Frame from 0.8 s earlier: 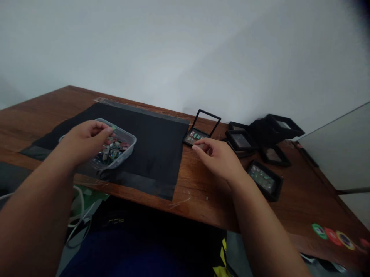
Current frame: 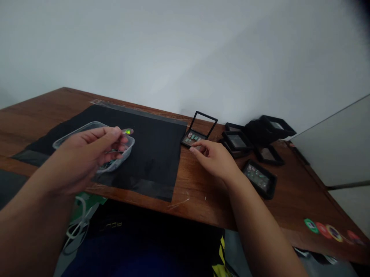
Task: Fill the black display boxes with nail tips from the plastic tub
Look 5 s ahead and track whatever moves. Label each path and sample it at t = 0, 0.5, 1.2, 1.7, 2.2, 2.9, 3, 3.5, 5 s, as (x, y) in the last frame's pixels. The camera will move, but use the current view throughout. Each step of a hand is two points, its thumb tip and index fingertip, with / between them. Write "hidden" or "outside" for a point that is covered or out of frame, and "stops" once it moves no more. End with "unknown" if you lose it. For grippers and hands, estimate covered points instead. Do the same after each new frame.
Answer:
translucent nail tip with neon green spot: (128, 132) (190, 137) (189, 143) (196, 141) (198, 138) (201, 136) (202, 135) (213, 131) (209, 131)
left hand: (125, 131)/(125, 138) (192, 134)/(186, 140) (187, 140)/(186, 143) (186, 143)/(182, 137) (188, 145)/(183, 139) (181, 138)/(181, 134) (181, 139)/(182, 135) (194, 139)/(198, 139) (207, 133)/(208, 129)
right hand: (192, 149)/(191, 148) (194, 146)/(192, 137) (192, 146)/(190, 144) (195, 140)/(196, 142) (197, 137)/(200, 140) (201, 134)/(203, 140) (202, 134)/(204, 139) (214, 126)/(215, 135) (211, 130)/(208, 136)

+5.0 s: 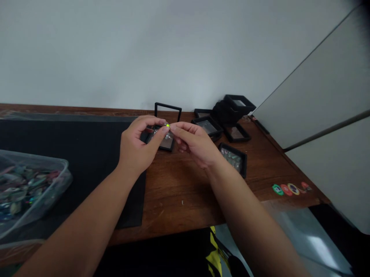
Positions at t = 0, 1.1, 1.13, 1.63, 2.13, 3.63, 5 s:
translucent nail tip with neon green spot: (167, 125) (167, 127) (167, 127) (145, 112) hidden (128, 183) hidden
small pale pink nail tip: hidden hidden hidden (171, 131) (160, 143) (157, 139) (157, 139)
left hand: (166, 128)/(166, 123) (167, 134)/(169, 119) (167, 134)/(169, 119) (148, 120)/(145, 105) unknown
right hand: (166, 125)/(168, 131) (166, 130)/(167, 133) (166, 130)/(167, 134) (170, 130)/(169, 135) (161, 145)/(161, 147) (128, 192)/(118, 178) (134, 182)/(124, 164)

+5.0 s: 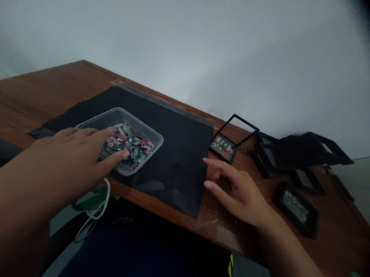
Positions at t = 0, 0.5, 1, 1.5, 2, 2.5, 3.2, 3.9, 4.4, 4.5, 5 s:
shiny silver-pink nail tip: hidden hidden (139, 146) (205, 172) (214, 180) (210, 178) (212, 177) (213, 177) (215, 175) stops
left hand: (117, 152)/(113, 136) (133, 150)/(133, 149) (133, 141)/(132, 147) (200, 183)/(204, 159) (214, 176)/(208, 172) (210, 176)/(205, 175) (215, 177)/(214, 172) (209, 179)/(209, 170) (213, 175)/(212, 174) (213, 174)/(212, 174) (211, 177)/(209, 172)
right hand: (206, 181)/(202, 161) (206, 180)/(201, 166) (206, 182)/(201, 169) (213, 193)/(211, 172) (217, 188)/(211, 175) (215, 184)/(207, 177) (216, 180)/(210, 174) (220, 178)/(218, 175) (220, 179)/(219, 177) (220, 180)/(220, 178) (218, 178)/(216, 174)

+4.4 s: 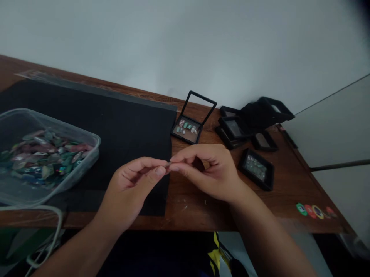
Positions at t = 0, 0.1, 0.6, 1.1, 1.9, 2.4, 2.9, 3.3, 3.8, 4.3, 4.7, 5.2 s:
shiny silver-pink nail tip: (168, 165) (169, 166) (169, 164) (169, 166) (167, 165) (168, 167) (170, 169) (192, 132) (188, 132) (189, 135) (191, 137) (187, 140)
left hand: (166, 166)/(167, 164) (166, 165)/(167, 164) (165, 168)/(164, 162) (167, 171)/(164, 163) (164, 167)/(165, 164) (166, 167)/(170, 173) (161, 166)/(169, 174) (150, 165)/(168, 173) (157, 168)/(173, 180) (162, 171)/(176, 182) (166, 171)/(175, 189) (166, 171)/(175, 187)
right hand: (171, 169)/(172, 167) (171, 170)/(172, 168) (169, 169)/(168, 164) (169, 168)/(169, 171) (165, 173)/(166, 175) (169, 176)/(162, 160) (170, 176)/(164, 164) (191, 136)/(191, 130) (187, 136)/(187, 132) (188, 139)/(188, 135) (192, 142)/(191, 137) (187, 140)/(189, 142)

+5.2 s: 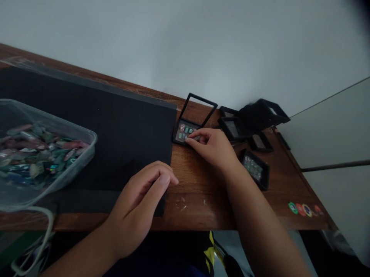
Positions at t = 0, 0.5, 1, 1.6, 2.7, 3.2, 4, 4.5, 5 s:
shiny silver-pink nail tip: (187, 138) (191, 140) (191, 139) (191, 138) (197, 140) (191, 142) (190, 133) (193, 140) (192, 134)
left hand: (167, 171)/(176, 187) (167, 172)/(175, 188) (168, 171)/(176, 188) (169, 174)/(177, 190) (171, 174)/(178, 189) (170, 176)/(178, 191) (171, 177)/(178, 190) (167, 175)/(174, 193) (169, 179)/(176, 196)
right hand: (187, 139)/(188, 140) (194, 138)/(194, 144) (191, 140)/(193, 144) (193, 137)/(193, 141) (200, 142)/(197, 142) (194, 143)/(191, 143) (192, 134)/(190, 136) (194, 140)/(194, 145) (194, 137)/(191, 138)

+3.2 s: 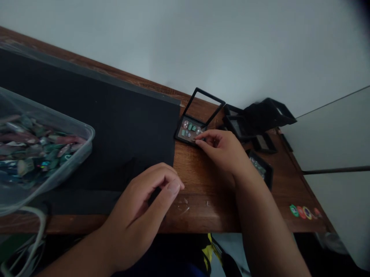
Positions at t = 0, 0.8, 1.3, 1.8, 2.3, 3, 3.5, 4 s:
shiny silver-pink nail tip: (194, 140) (194, 131) (197, 139) (195, 132) (197, 135) (190, 135) (187, 132) (187, 133)
left hand: (175, 179)/(182, 194) (175, 179)/(182, 193) (171, 177)/(178, 197) (173, 182)/(180, 200) (175, 184)/(183, 200) (179, 184)/(186, 200) (181, 186)/(186, 199) (183, 187)/(187, 200)
right hand: (197, 141)/(194, 141) (195, 132)/(194, 134) (198, 139)/(197, 143) (197, 135)/(195, 136) (203, 138)/(200, 139) (192, 138)/(191, 138) (190, 135)/(191, 133) (190, 135)/(188, 135)

